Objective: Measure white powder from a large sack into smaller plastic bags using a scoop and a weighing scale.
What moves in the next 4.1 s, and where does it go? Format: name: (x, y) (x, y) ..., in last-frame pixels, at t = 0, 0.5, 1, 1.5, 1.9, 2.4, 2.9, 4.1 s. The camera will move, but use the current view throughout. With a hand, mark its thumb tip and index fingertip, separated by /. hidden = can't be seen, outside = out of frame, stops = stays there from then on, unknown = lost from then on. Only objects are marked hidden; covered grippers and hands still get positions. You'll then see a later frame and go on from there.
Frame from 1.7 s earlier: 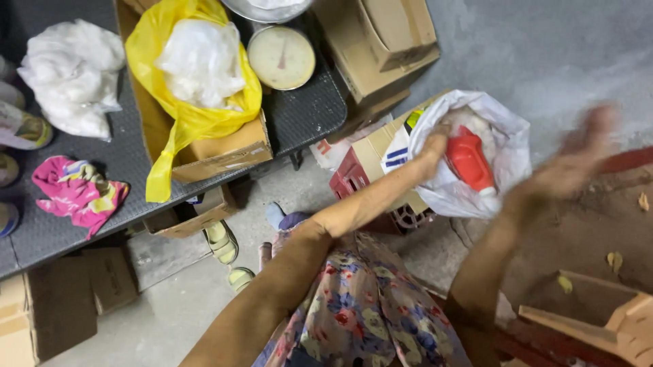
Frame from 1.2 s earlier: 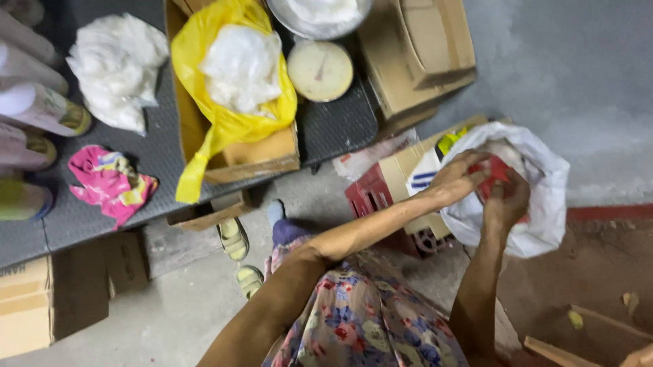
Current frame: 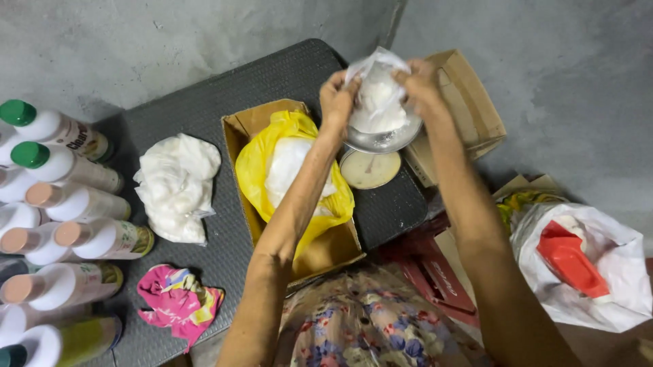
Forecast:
small clear plastic bag: (377, 97) (366, 96) (382, 98) (377, 110) (374, 113) (372, 134) (385, 125) (304, 158)
left hand: (357, 79)/(357, 73) (338, 20)/(338, 20) (381, 36)/(384, 24) (360, 120)/(335, 66) (378, 151)/(371, 110) (390, 132)/(387, 119) (376, 130)/(379, 122) (272, 169)/(270, 159)
right hand: (390, 70)/(390, 67) (435, 4)/outside (357, 146)/(362, 89) (357, 91)/(361, 64) (358, 86)/(357, 72) (347, 93)/(349, 77) (477, 48)/(483, 32) (288, 101)/(290, 119)

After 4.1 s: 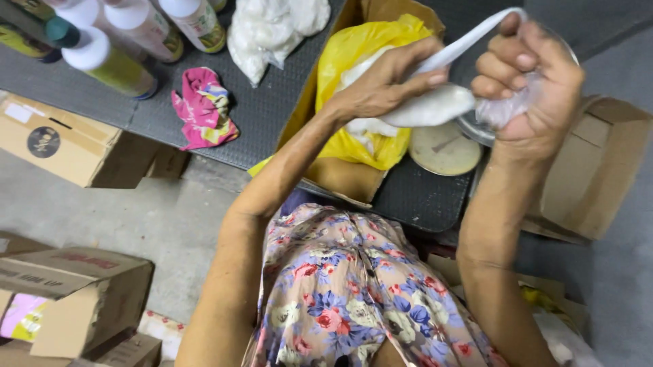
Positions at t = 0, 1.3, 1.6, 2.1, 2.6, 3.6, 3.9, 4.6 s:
small clear plastic bag: (434, 102) (341, 136) (366, 116) (360, 111) (369, 109) (368, 109) (366, 101) (270, 31)
left hand: (441, 82)/(443, 70) (350, 91)/(352, 87) (360, 90)/(363, 89) (357, 90)/(363, 91) (363, 97)/(369, 92) (363, 101)/(365, 100) (356, 94)/(358, 88) outside/(254, 3)
right hand: (538, 23)/(519, 45) (384, 91)/(379, 94) (372, 90)/(369, 96) (360, 99)/(366, 86) (368, 97)/(375, 97) (368, 101)/(372, 102) (360, 90)/(365, 91) outside

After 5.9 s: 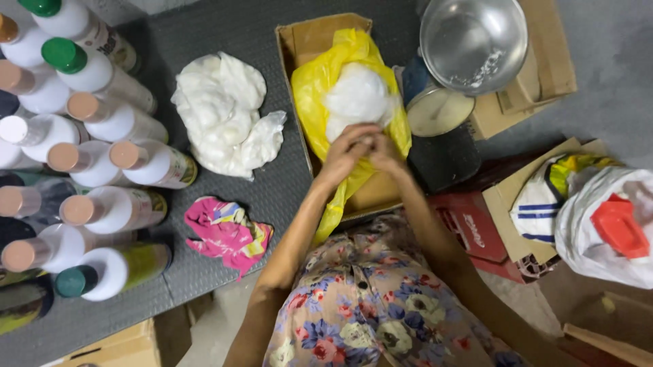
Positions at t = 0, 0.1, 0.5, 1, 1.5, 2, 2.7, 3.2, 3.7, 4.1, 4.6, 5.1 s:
small clear plastic bag: hidden hidden hidden hidden (428, 129) (435, 119) (466, 83) (363, 111) (375, 106) (394, 126) (384, 110) (383, 132)
white bundle of plastic bags: (359, 99) (366, 96) (362, 112) (366, 108) (363, 102) (365, 101) (367, 119) (384, 109) stops
left hand: (365, 141)/(372, 125) (376, 131)/(378, 114) (363, 127)/(361, 115) (377, 141)/(381, 119) (370, 145)/(373, 121) (379, 139)/(374, 115) (384, 149)/(397, 134) (359, 103)/(367, 97) (373, 114)/(367, 112) (348, 115)/(345, 105) (385, 126)/(375, 113) (351, 145)/(352, 119)
right hand: (364, 143)/(363, 137) (359, 147)/(358, 141) (400, 130)/(398, 130) (397, 139)/(396, 137) (471, 121)/(472, 121) (489, 92)/(490, 94) (557, 67)/(570, 58) (386, 166)/(386, 161) (393, 124)/(397, 100) (440, 100)/(446, 95) (389, 153)/(386, 139) (430, 135)/(424, 135)

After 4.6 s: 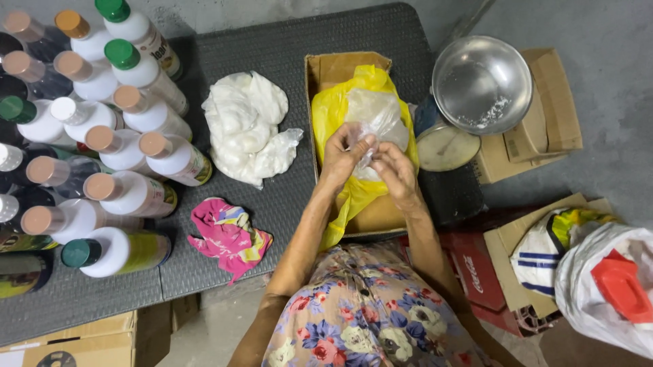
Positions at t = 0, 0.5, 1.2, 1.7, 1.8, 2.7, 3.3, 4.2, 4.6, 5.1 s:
red plastic scoop: (621, 286) (621, 286) (621, 286) (621, 286) (621, 286) (621, 286) (621, 286) (626, 276) (606, 263) (618, 314)
small clear plastic bag: (373, 124) (371, 146) (439, 199) (507, 252) (512, 257) (551, 270) (568, 254) outside outside (637, 221)
left hand: (373, 138)/(366, 127) (343, 157)/(345, 133) (417, 175)/(424, 169) (471, 240)/(481, 236) (481, 232)/(493, 234) (517, 232)/(527, 240) (529, 241)/(538, 229) outside outside (649, 243)/(643, 236)
right hand: (375, 164)/(373, 152) (413, 150)/(407, 150) (460, 220)/(461, 214) (558, 246)/(542, 241) (546, 265)/(534, 260) (581, 298)/(587, 284) (600, 280)/(618, 254) outside outside outside

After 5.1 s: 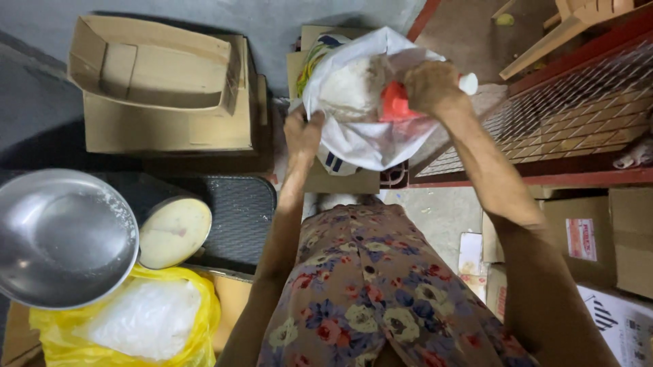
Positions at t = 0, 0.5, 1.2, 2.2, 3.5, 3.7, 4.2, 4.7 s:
red plastic scoop: (408, 100) (366, 110) (382, 103) (401, 128) (270, 179) (214, 178) (154, 201) (114, 173)
small clear plastic bag: (297, 110) (299, 103) (298, 105) (278, 132) (197, 232) (125, 250) (43, 231) (43, 238)
left hand: (320, 114)/(316, 105) (327, 109)/(328, 97) (328, 116)/(322, 105) (255, 123)/(251, 122) (229, 251)/(227, 243) (157, 278)/(122, 274) (43, 279)/(16, 269) (61, 286)/(40, 277)
right hand: (415, 92)/(413, 90) (377, 109)/(372, 100) (407, 113)/(405, 105) (430, 149)/(436, 147) (279, 215)/(283, 209) (221, 226)/(224, 220) (147, 246)/(145, 241) (97, 222)/(85, 213)

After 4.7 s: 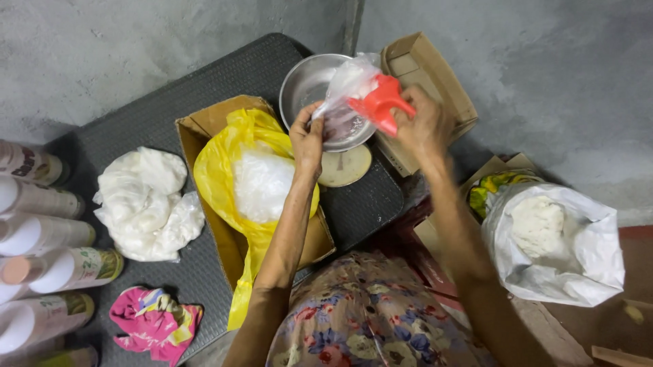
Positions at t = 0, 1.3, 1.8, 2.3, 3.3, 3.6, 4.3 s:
red plastic scoop: (380, 102) (360, 82) (354, 76) (405, 99) (584, 249) (570, 234) (570, 236)
small clear plastic bag: (347, 90) (334, 95) (333, 95) (330, 96) (331, 84) stops
left hand: (322, 118)/(325, 103) (308, 71)/(315, 60) (314, 87)/(320, 79) (308, 94)/(302, 79) (509, 238)/(488, 208) (505, 237)/(484, 210) (476, 188)/(465, 187)
right hand: (395, 111)/(399, 101) (376, 67)/(367, 60) (374, 68)/(367, 61) (438, 117)/(448, 106) (596, 254)/(604, 247) (579, 240)/(582, 225) (573, 245)/(584, 237)

